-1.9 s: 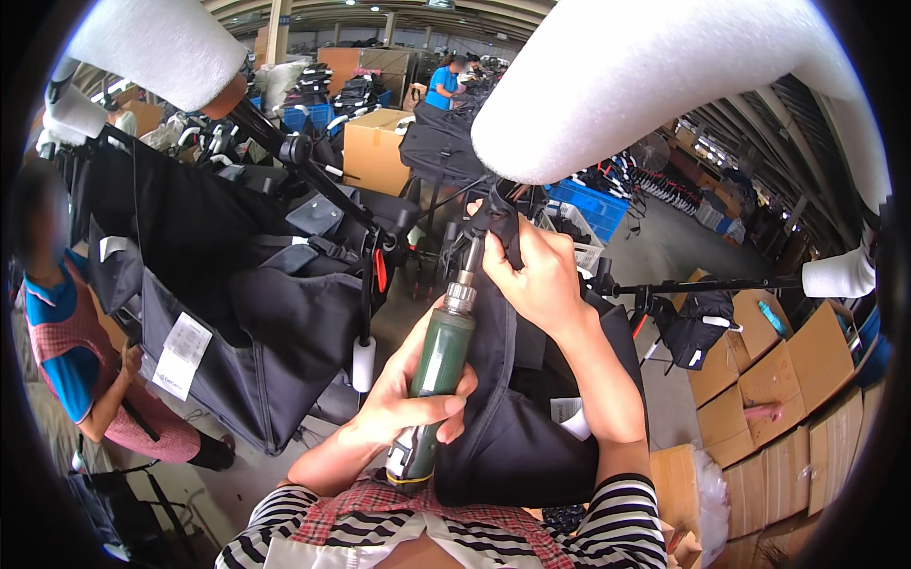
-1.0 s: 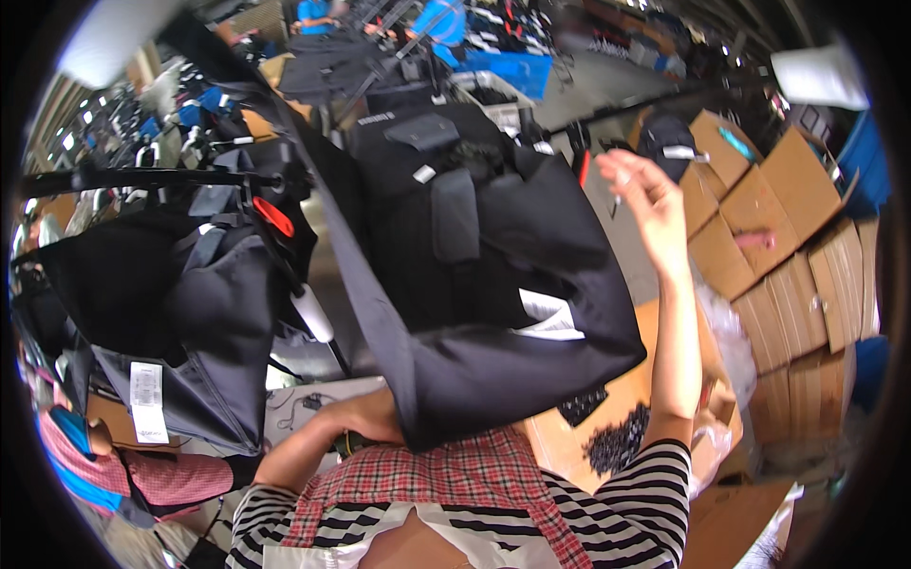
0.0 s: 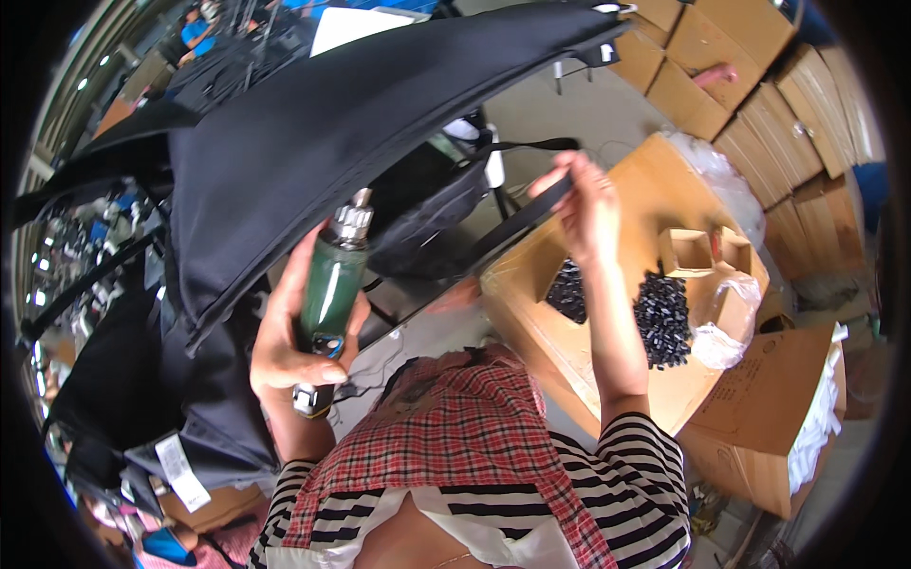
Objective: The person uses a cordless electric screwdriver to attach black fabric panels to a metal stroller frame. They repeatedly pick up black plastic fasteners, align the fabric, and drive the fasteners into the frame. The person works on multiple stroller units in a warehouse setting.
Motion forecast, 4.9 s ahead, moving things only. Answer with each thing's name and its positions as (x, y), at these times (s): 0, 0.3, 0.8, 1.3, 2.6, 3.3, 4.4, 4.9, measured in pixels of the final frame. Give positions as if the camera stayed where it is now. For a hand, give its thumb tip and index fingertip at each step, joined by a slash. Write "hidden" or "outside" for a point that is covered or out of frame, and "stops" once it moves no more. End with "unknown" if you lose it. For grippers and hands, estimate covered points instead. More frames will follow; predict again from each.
green electric screwdriver: (332, 296) (325, 284) (319, 266) (319, 264) (320, 259) (336, 284) (365, 427) hidden
black fabric stroller: (377, 156) (353, 145) (345, 127) (341, 118) (342, 105) (352, 144) (332, 206) (250, 286)
left hand: (345, 375)/(324, 211) (338, 353)/(323, 199) (329, 335)/(318, 184) (333, 338)/(322, 177) (336, 331)/(325, 169) (354, 355)/(342, 214) (380, 425)/(372, 394) unknown
right hand: (577, 162)/(556, 167) (733, 146)/(724, 138) (801, 194)/(797, 188) (746, 112)/(729, 108) (462, 62)/(472, 82) (513, 101)/(525, 84) (462, 81)/(453, 104) (299, 185)/(295, 204)

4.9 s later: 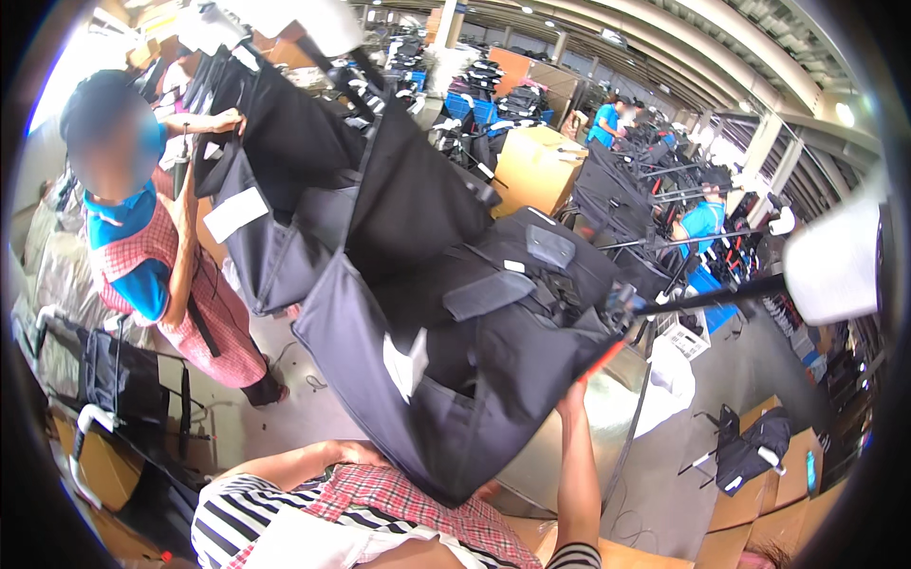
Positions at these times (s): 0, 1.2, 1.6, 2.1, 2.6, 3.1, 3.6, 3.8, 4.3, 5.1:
green electric screwdriver: hidden hidden hidden hidden (432, 465) (435, 468) (437, 471) (440, 472) (435, 475) (449, 478)
black fabric stroller: (470, 320) (394, 279) stops
black fabric stroller: (619, 206) (610, 214) (612, 224) (652, 279) (647, 302) (647, 309) (668, 307) (660, 301) (677, 339) (658, 361)
right hand: (587, 355)/(560, 349) (665, 261)/(668, 270) (660, 267)/(651, 278) (615, 301)/(618, 309) (588, 348)/(596, 360) (596, 352)/(609, 348) (756, 182)/(748, 180) (747, 166)/(738, 177) (766, 240)/(761, 243) (643, 405)/(655, 391)

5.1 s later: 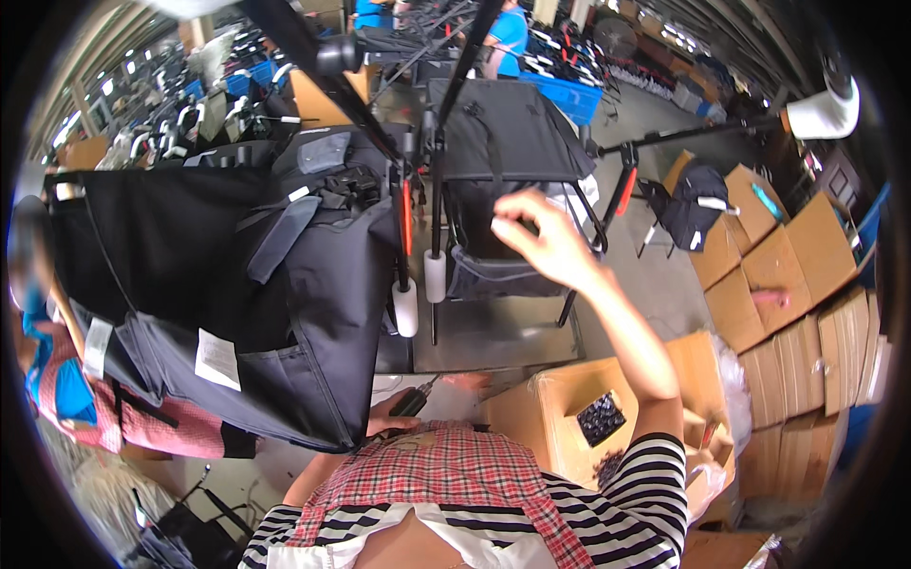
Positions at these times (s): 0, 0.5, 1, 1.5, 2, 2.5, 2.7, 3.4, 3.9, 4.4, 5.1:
green electric screwdriver: (406, 407) (391, 407) (430, 416) (427, 417) (468, 371) (490, 362) (491, 365) (404, 340) (378, 314) (403, 313) (392, 314)
small black fastener: hidden hidden hidden (581, 419) (556, 301) (539, 279) (544, 275) (436, 209) (383, 185) (423, 197) (406, 206)
left hand: (420, 424)/(412, 391) (404, 405)/(405, 392) (439, 414)/(437, 404) (442, 415)/(444, 405) (478, 410)/(478, 331) (511, 412)/(495, 314) (503, 414)/(499, 315) (437, 415)/(398, 277) (401, 371)/(367, 259) (417, 370)/(401, 258) (412, 364)/(390, 264)
right hand: (493, 231)/(499, 210) (609, 377)/(609, 374) (579, 422)/(582, 419) (573, 424)/(582, 420) (555, 311)/(560, 298) (540, 287)/(543, 270) (546, 278)/(550, 267) (362, 226)/(398, 150) (384, 227)/(393, 158) (465, 240)/(460, 232) (455, 106)/(457, 101)

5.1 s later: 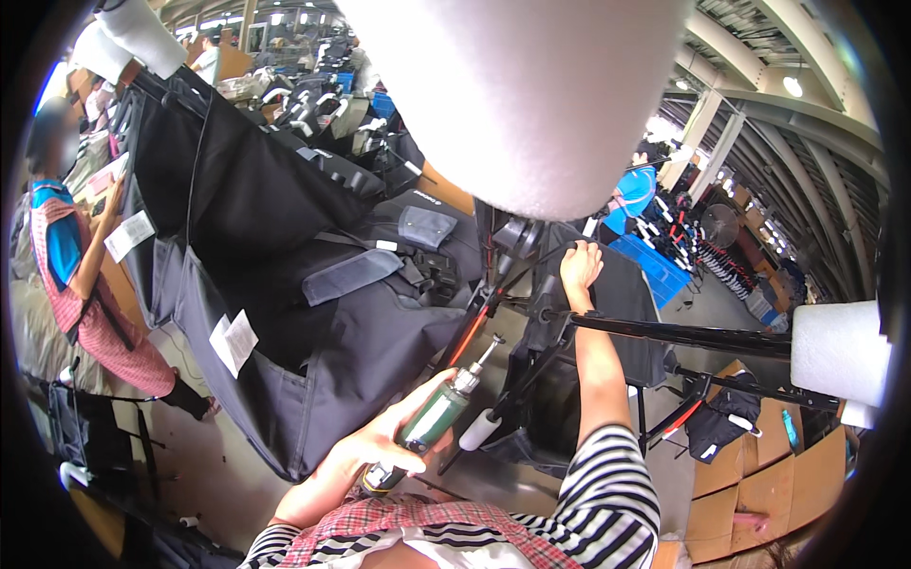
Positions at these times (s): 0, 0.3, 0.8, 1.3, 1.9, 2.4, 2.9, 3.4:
green electric screwdriver: (430, 422) (456, 405) (508, 404) (497, 391) (502, 418) (460, 464) (449, 451) (459, 442)
black fabric stroller: (598, 334) (588, 342) (599, 352) (595, 336) (650, 340) (597, 443) (610, 442) (615, 441)
small black fastener: (498, 339) (517, 313) (551, 302) (535, 292) (548, 310) (520, 316) (510, 316) (531, 320)
left hand: (423, 475)/(452, 377) (455, 449)/(475, 351) (520, 432)/(518, 342) (514, 426)/(502, 337) (510, 457)/(495, 350) (443, 530)/(477, 404) (437, 506)/(460, 377) (450, 502)/(473, 370)
right hand: (573, 251)/(576, 248) (609, 351)/(607, 345) (523, 461)/(514, 451) (529, 277)/(532, 275) (692, 271)/(710, 226) (531, 528)/(543, 478) (682, 305)/(686, 306) (650, 351)/(662, 312)

